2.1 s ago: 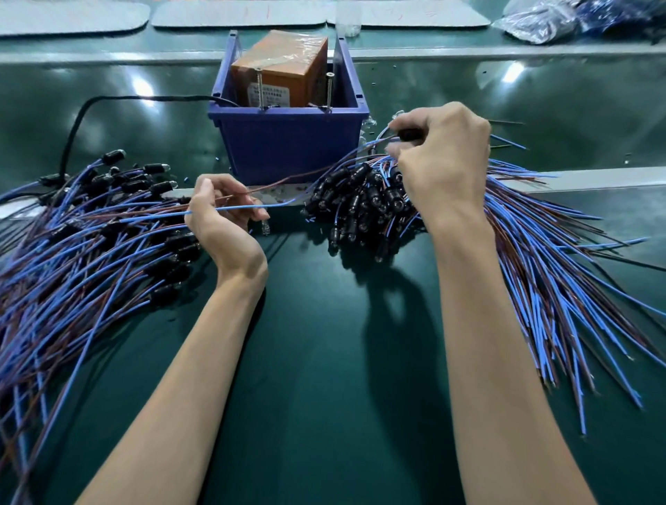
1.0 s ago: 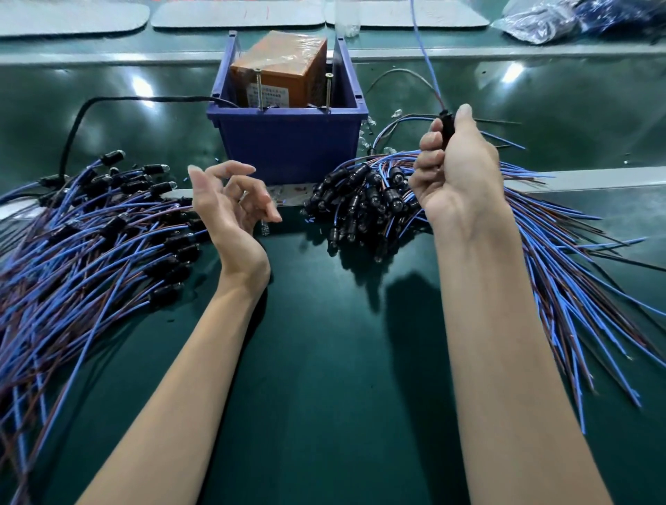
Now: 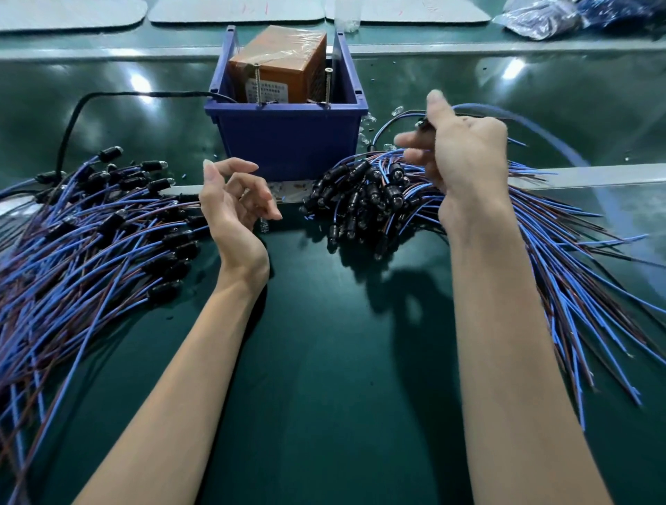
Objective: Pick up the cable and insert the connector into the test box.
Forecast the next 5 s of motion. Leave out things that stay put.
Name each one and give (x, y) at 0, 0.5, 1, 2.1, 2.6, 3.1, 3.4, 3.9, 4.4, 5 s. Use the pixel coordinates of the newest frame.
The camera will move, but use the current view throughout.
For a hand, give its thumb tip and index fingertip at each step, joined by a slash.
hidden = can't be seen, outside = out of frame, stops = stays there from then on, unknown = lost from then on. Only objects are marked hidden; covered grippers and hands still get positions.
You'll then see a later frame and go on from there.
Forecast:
blue and brown cable with black bulb socket: (489, 111) (420, 119) hidden hidden hidden hidden hidden hidden hidden hidden
blue and brown cable with black bulb socket: hidden hidden hidden (215, 235) (235, 184) (228, 173) (267, 153) (328, 131) (300, 225) (304, 241)
left hand: (210, 165)/(257, 171) (228, 166)/(259, 175) (266, 207)/(251, 181) (296, 173)/(279, 162) (254, 157)/(298, 168) (268, 166)/(274, 167) (340, 202)/(350, 206) (349, 163)/(368, 187) (261, 147)/(277, 126) (260, 126)/(288, 134)
right hand: (429, 91)/(422, 125) (397, 138)/(407, 157) (355, 143)/(379, 162) (280, 165)/(276, 162) (328, 147)/(314, 138) (305, 172)/(299, 183) (274, 119)/(296, 164) (334, 91)/(320, 111) (374, 110)/(347, 115) (358, 138)/(342, 155)

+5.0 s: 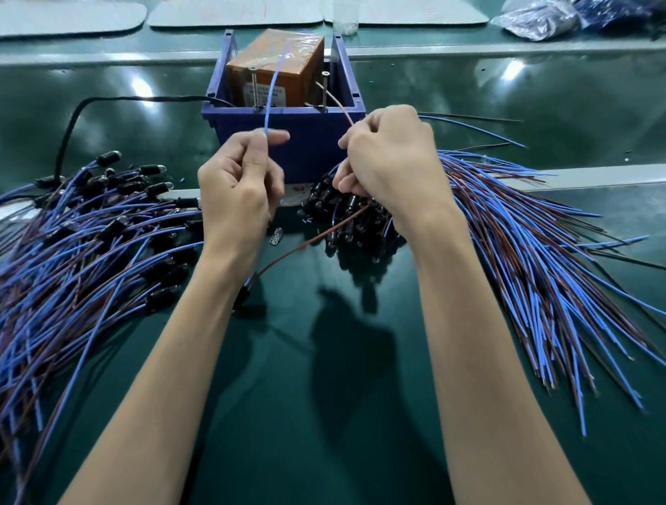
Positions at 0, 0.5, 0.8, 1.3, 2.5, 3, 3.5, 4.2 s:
blue and brown cable with black bulb socket: (302, 245) (296, 262) (302, 276) (299, 239) (323, 256) (342, 240) (316, 186) (432, 99)
left hand: (256, 130)/(284, 138) (219, 145)/(244, 142) (252, 171)/(273, 170) (302, 201)/(317, 205) (333, 199)/(335, 221) (350, 175)/(369, 194) (339, 142)/(326, 179) (333, 174)/(339, 150)
right hand: (355, 142)/(339, 159) (361, 147)/(344, 155) (359, 151)/(342, 157) (344, 165)/(326, 179) (340, 171)/(322, 191) (346, 100)/(333, 112) (312, 95)/(311, 145) (495, 90)/(491, 91)

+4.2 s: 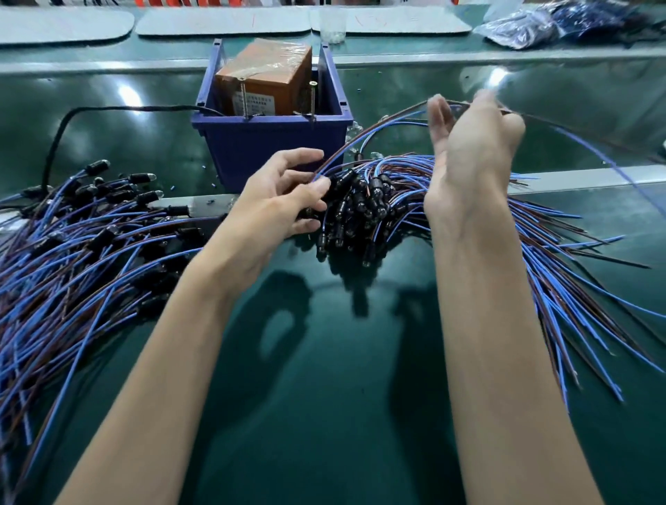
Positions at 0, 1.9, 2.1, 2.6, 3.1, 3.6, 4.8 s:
blue and brown cable with black bulb socket: hidden (224, 216) (225, 219) (228, 190) (285, 172) (302, 184) (314, 215)
left hand: (323, 181)/(328, 158) (295, 209)/(311, 227) (262, 196)/(298, 213) (274, 195)/(288, 210) (270, 195)/(289, 219) (301, 195)/(308, 231) (243, 200)/(257, 177)
right hand: (476, 99)/(472, 101) (282, 176)/(280, 174) (266, 173)/(281, 179) (257, 188)/(289, 197) (268, 150)/(290, 163) (279, 152)/(302, 163) (376, 131)/(360, 107)

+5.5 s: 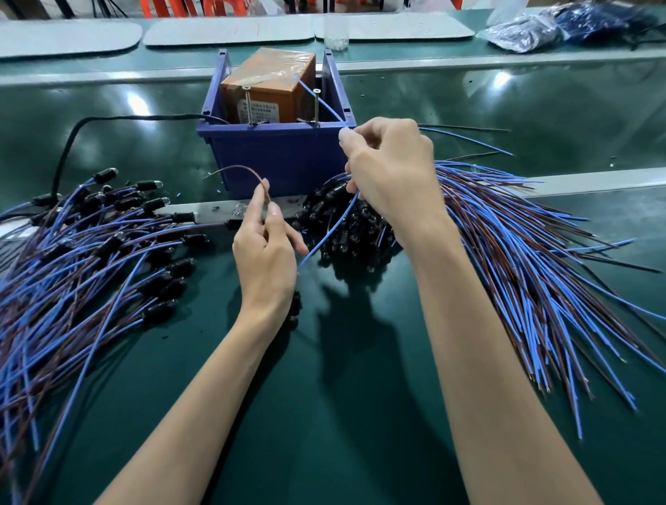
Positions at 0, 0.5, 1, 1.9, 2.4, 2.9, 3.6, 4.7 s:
blue and brown cable with black bulb socket: (328, 235) (329, 239) (328, 237) (356, 246) (372, 248) (373, 249) (371, 243) (304, 250)
left hand: (270, 204)/(261, 173) (271, 205)/(257, 164) (263, 209)/(250, 159) (305, 221)/(316, 181) (313, 232)/(334, 221) (317, 235)/(325, 254) (311, 224)/(332, 210) (140, 129)/(165, 130)
right hand: (349, 130)/(337, 150) (356, 134)/(341, 150) (360, 142)/(343, 155) (342, 171)/(335, 184) (323, 196)/(316, 209) (316, 207)/(310, 220) (332, 185)/(304, 187) (410, 84)/(382, 98)

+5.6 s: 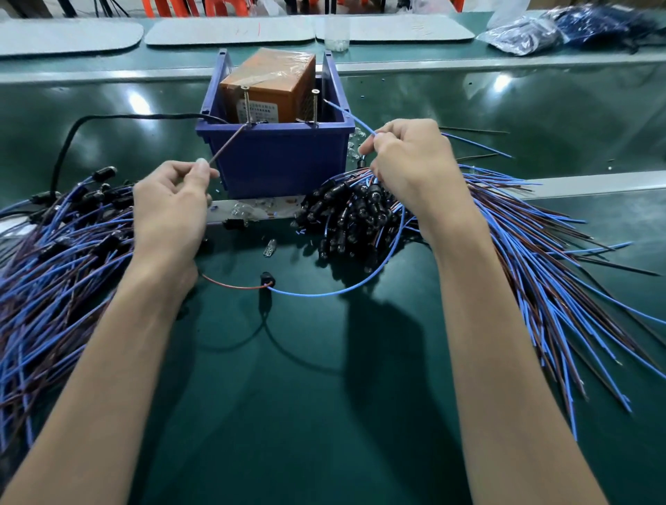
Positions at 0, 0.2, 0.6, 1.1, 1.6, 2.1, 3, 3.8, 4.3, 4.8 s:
blue and brown cable with black bulb socket: (307, 295) (313, 298) (319, 301) (335, 208) (237, 174) (316, 123) (382, 166) hidden hidden hidden
blue and brown cable with black bulb socket: hidden hidden hidden hidden hidden hidden hidden (156, 218) (195, 223) (215, 219)
left hand: (202, 157)/(218, 170) (213, 160)/(227, 173) (223, 162)/(238, 176) (319, 165)/(334, 209) (205, 91)/(244, 153) (311, 172)/(323, 176) (323, 226)/(326, 260) unknown
right hand: (380, 143)/(357, 156) (374, 148)/(353, 162) (368, 158)/(346, 175) (346, 84)/(347, 103) (259, 223)/(257, 228) (339, 93)/(340, 103) (411, 137)/(404, 140) (186, 193)/(189, 188) (301, 282)/(317, 270) (224, 212)/(227, 211)

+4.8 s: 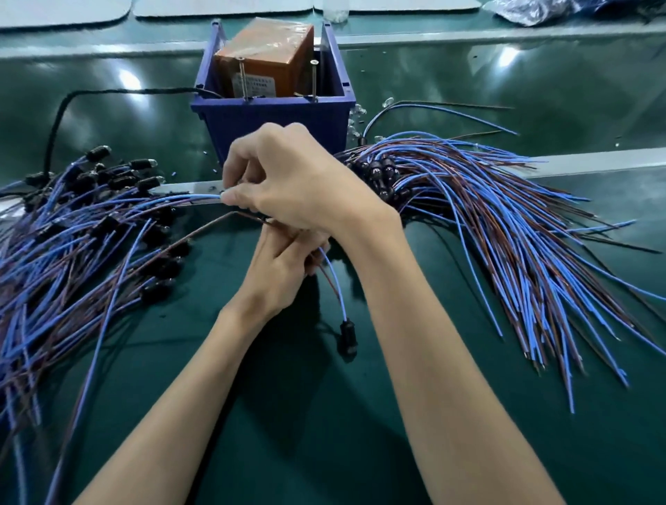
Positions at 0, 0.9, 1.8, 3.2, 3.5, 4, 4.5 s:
blue and brown cable with black bulb socket: (213, 198) (341, 238) (363, 249) (369, 254) (368, 254) (327, 252) (317, 243)
left hand: (329, 234)/(316, 251) (254, 169)/(290, 178) (265, 194)/(290, 184) (300, 206)/(325, 213) (299, 206)/(324, 212) (300, 190)/(335, 213) (302, 190)/(317, 205)
right hand: (222, 191)/(225, 189) (294, 109)/(280, 122) (373, 143)/(359, 147) (347, 151)/(325, 166) (344, 152)/(323, 167) (309, 158)/(301, 178) (280, 177)/(291, 184)

